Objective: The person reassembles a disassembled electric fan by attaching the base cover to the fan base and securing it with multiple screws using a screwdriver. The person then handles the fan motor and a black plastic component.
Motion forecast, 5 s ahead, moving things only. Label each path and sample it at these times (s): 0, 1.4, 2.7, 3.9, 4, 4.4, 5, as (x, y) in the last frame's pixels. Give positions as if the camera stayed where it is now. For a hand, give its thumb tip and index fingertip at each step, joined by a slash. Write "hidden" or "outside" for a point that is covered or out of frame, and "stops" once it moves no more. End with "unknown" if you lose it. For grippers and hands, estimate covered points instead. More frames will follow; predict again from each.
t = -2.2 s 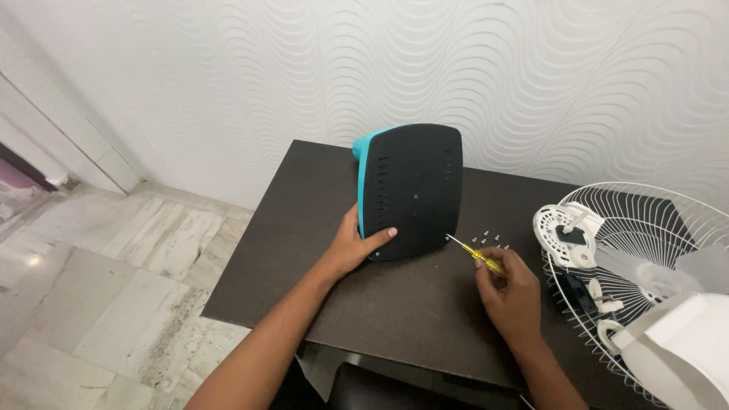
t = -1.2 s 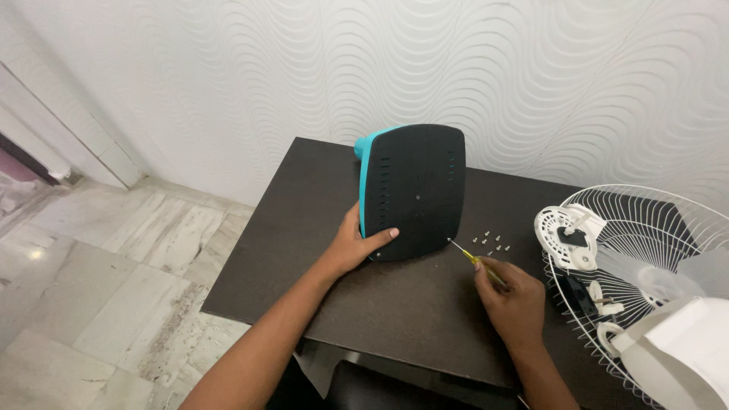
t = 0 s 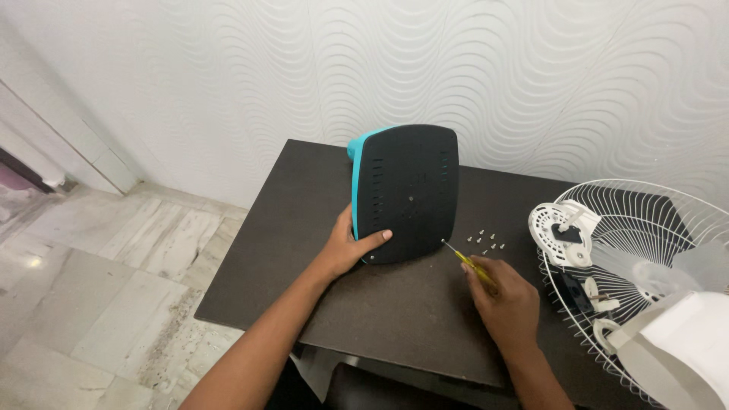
yellow-handled screwdriver: (472, 265) (467, 264) (467, 273) (462, 268) (462, 268) (461, 267) (453, 256)

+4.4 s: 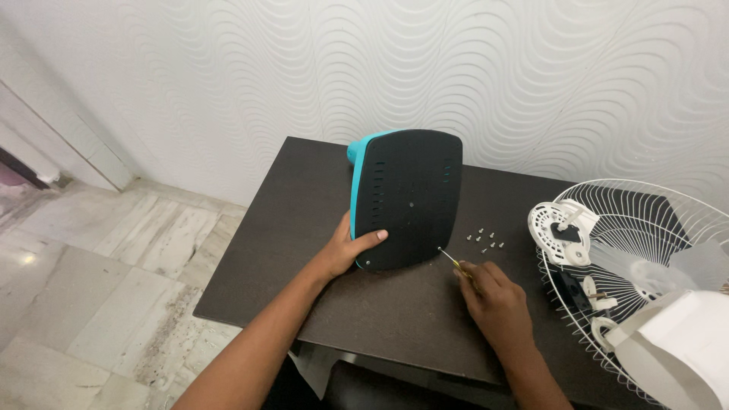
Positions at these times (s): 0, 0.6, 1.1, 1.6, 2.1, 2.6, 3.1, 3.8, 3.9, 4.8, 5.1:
yellow-handled screwdriver: (460, 268) (452, 257) (461, 264) (453, 258) (445, 254) (444, 249) (447, 277) (458, 299) stops
left hand: (384, 236)/(374, 207) (385, 235)/(377, 205) (384, 233)/(372, 205) (382, 236)/(379, 207) (381, 239)/(373, 202) (377, 233)/(367, 203) (376, 220)/(361, 203) (380, 221)/(372, 195) (380, 219)/(370, 192) (377, 232)/(358, 175) (373, 223)/(359, 177)
right hand: (459, 277)/(462, 266) (458, 273)/(460, 260) (456, 270)/(464, 257) (454, 267)/(468, 267) (449, 264)/(454, 261) (449, 253)/(453, 256) (442, 278)/(454, 275) (475, 274)/(480, 267) (485, 271)/(489, 258) (480, 272)/(486, 265) (478, 276)/(483, 270)

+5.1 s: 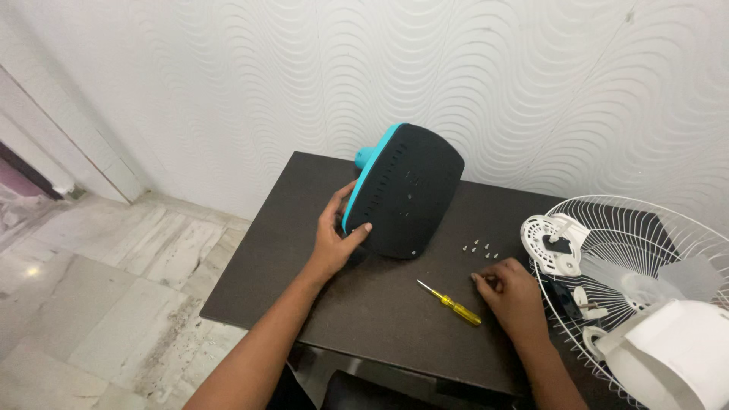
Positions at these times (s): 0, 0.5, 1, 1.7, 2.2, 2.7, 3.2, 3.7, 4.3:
turquoise fan base with black cover: (403, 190) (380, 206) (380, 209) (375, 208) (403, 191) (411, 182) (391, 169) (398, 173) (411, 183)
small silver screw: hidden hidden hidden hidden hidden hidden (453, 249) (436, 240) (447, 233)
left hand: (373, 225)/(360, 181) (342, 193)/(327, 166) (351, 245)/(342, 214) (352, 178)/(343, 164) (392, 234)/(376, 200) (403, 222)/(386, 190) (386, 205)/(375, 194) (382, 201)/(375, 189) (390, 211)/(382, 193)
right hand: (475, 281)/(480, 276) (482, 279)/(483, 269) (480, 287)/(485, 266) (483, 282)/(484, 273) (488, 283)/(485, 273) (487, 285)/(487, 274) (453, 257)/(452, 245) (440, 247)/(441, 235) (451, 239)/(454, 231)

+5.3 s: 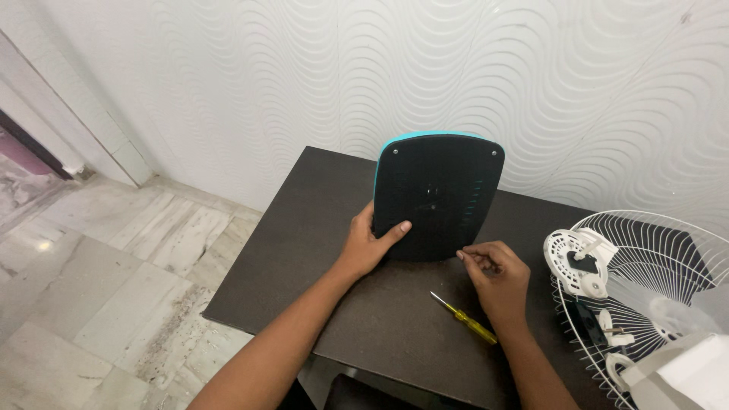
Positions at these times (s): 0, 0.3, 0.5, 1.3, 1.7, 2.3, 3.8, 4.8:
yellow-handled screwdriver: (465, 319) (465, 319) (465, 319) (476, 284) (489, 274) (487, 275) (477, 264) (484, 271)
right hand: (461, 255)/(466, 252) (463, 255)/(465, 247) (463, 255)/(464, 251) (480, 298)/(488, 295) (482, 277)/(484, 264) (480, 280)/(484, 265) (479, 277)/(484, 265) (483, 282)/(495, 272)

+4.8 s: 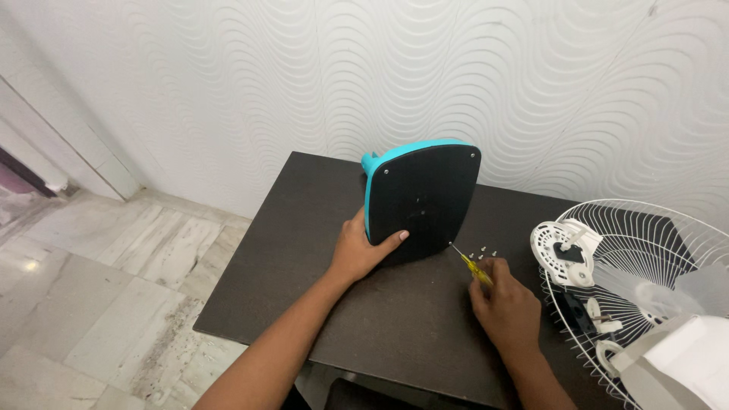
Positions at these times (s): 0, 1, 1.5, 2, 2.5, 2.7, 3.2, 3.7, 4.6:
turquoise fan base with black cover: (420, 199) (421, 199) (421, 201) (424, 202) (424, 203) (424, 205) (428, 208) stops
left hand: (406, 234)/(390, 208) (406, 237)/(390, 211) (407, 238)/(391, 213) (409, 239)/(394, 213) (409, 240)/(396, 216) (409, 241)/(396, 216) (409, 242)/(398, 216) (409, 245)/(400, 220) (412, 246)/(405, 221)
right hand: (474, 278)/(485, 268) (473, 277)/(485, 269) (474, 278)/(487, 277) (472, 276)/(486, 276) (472, 276)/(484, 276) (473, 277)/(485, 276) (473, 276)/(485, 288) (463, 281)/(472, 272) (464, 283)/(468, 267)

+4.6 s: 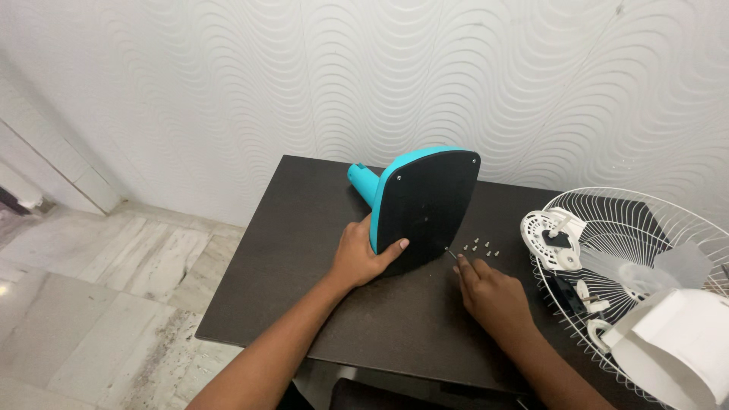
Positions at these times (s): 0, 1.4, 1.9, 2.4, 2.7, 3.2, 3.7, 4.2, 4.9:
turquoise fan base with black cover: (421, 207) (410, 214) (414, 211) (418, 211) (418, 211) (418, 211) (418, 211) (418, 211) (398, 204)
yellow-handled screwdriver: (454, 256) (468, 275) (467, 276) (469, 276) (474, 271) (477, 274) (471, 274) (477, 275) (485, 271)
left hand: (407, 241)/(398, 217) (386, 242)/(367, 216) (383, 250)/(354, 208) (376, 252)/(356, 228) unknown
right hand: (457, 273)/(461, 258) (459, 274)/(462, 267) (458, 275)/(463, 265) (459, 274)/(464, 264) (464, 272)/(468, 261) (464, 272)/(469, 262) (463, 272)/(467, 261) (469, 272)/(470, 261) (479, 275)/(470, 253)

